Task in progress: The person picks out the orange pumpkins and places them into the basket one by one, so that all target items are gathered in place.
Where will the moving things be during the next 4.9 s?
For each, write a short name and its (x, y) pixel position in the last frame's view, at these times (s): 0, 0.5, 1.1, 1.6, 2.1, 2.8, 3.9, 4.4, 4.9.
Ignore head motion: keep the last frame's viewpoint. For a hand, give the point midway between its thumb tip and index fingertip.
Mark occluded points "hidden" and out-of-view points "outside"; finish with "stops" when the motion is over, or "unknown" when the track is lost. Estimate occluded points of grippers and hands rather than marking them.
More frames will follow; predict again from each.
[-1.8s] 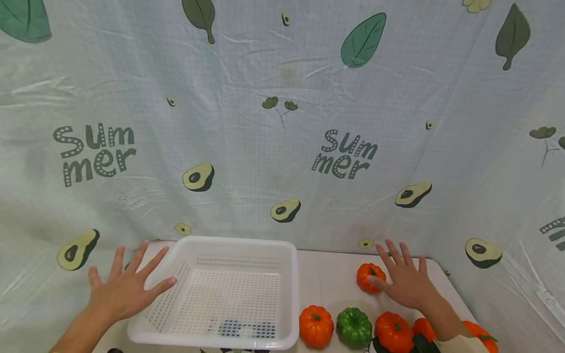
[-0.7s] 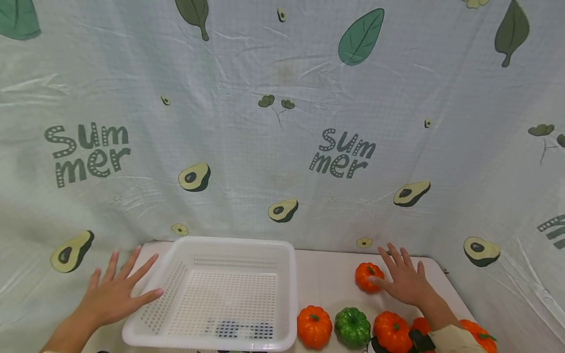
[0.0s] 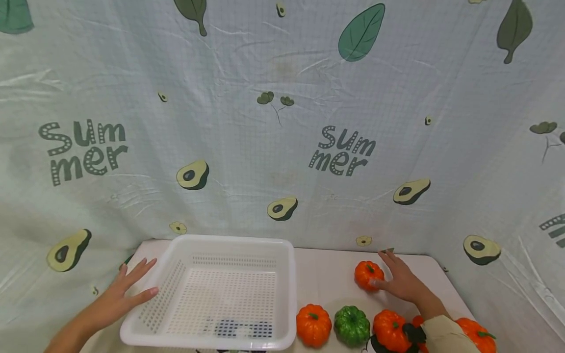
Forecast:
small orange pumpkin: (368, 276) (368, 276) (368, 276) (368, 276) (367, 274) (360, 270) (335, 262) (324, 260) (312, 257)
right hand: (370, 268) (368, 272) (368, 272) (364, 272) (365, 273) (358, 270) (329, 261) (318, 257) (306, 255)

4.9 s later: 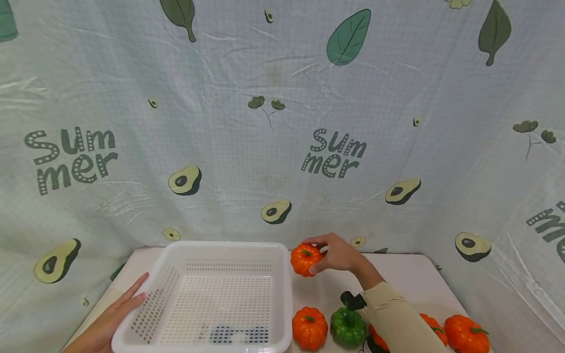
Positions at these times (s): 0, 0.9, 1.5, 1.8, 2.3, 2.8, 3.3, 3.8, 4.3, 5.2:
small orange pumpkin: (306, 260) (284, 260) (270, 259) (263, 260) (252, 262) (242, 263) (232, 265) (223, 267) (216, 267) (204, 271)
right hand: (300, 258) (280, 258) (265, 256) (259, 257) (247, 260) (238, 261) (229, 263) (222, 263) (215, 264) (203, 268)

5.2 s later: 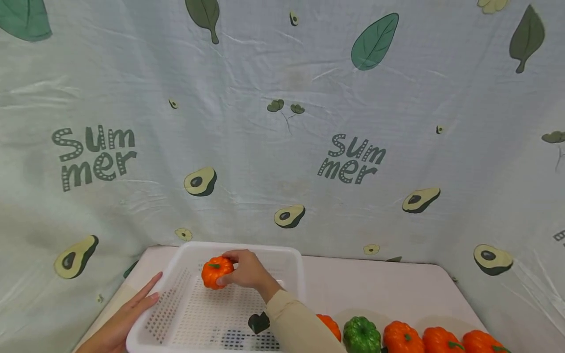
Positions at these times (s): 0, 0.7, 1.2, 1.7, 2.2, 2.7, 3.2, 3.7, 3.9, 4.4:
small orange pumpkin: (217, 273) (212, 274) (208, 274) (206, 278) (206, 280) (206, 281) (203, 285) stops
right hand: (216, 270) (210, 271) (207, 271) (205, 273) (203, 277) (203, 278) (202, 280) (215, 269) (219, 265) (230, 265)

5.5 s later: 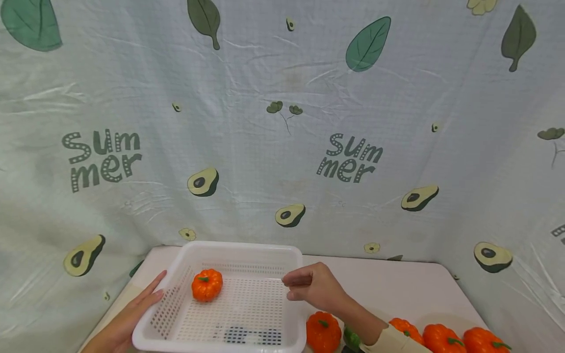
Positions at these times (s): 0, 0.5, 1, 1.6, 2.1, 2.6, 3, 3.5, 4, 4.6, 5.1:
small orange pumpkin: (323, 332) (323, 332) (323, 332) (323, 332) (326, 334) (327, 332) (328, 330) (329, 329) (329, 330) (325, 327) (316, 321)
right hand: (279, 287) (307, 305) (314, 318) (314, 328) (315, 327) (316, 323) (316, 320) (316, 318) (318, 318) (315, 315) (305, 311)

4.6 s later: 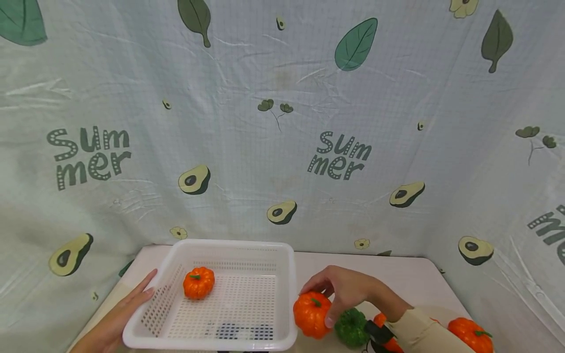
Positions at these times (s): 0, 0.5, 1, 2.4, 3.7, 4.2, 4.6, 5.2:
small orange pumpkin: (313, 314) (304, 311) (296, 307) (275, 298) (259, 288) (254, 287) (248, 286) (243, 283)
right hand: (306, 309) (296, 305) (287, 301) (269, 293) (253, 285) (248, 282) (243, 282) (238, 280)

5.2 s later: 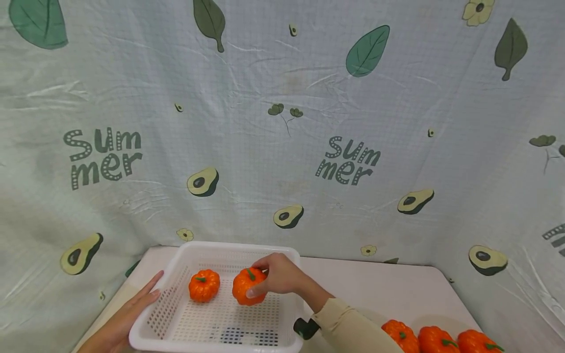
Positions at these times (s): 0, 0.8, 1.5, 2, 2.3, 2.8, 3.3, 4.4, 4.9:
small orange pumpkin: (250, 286) (245, 282) (243, 280) (242, 279) (238, 281) stops
right hand: (244, 283) (240, 279) (239, 275) (238, 275) (236, 276) (234, 277) stops

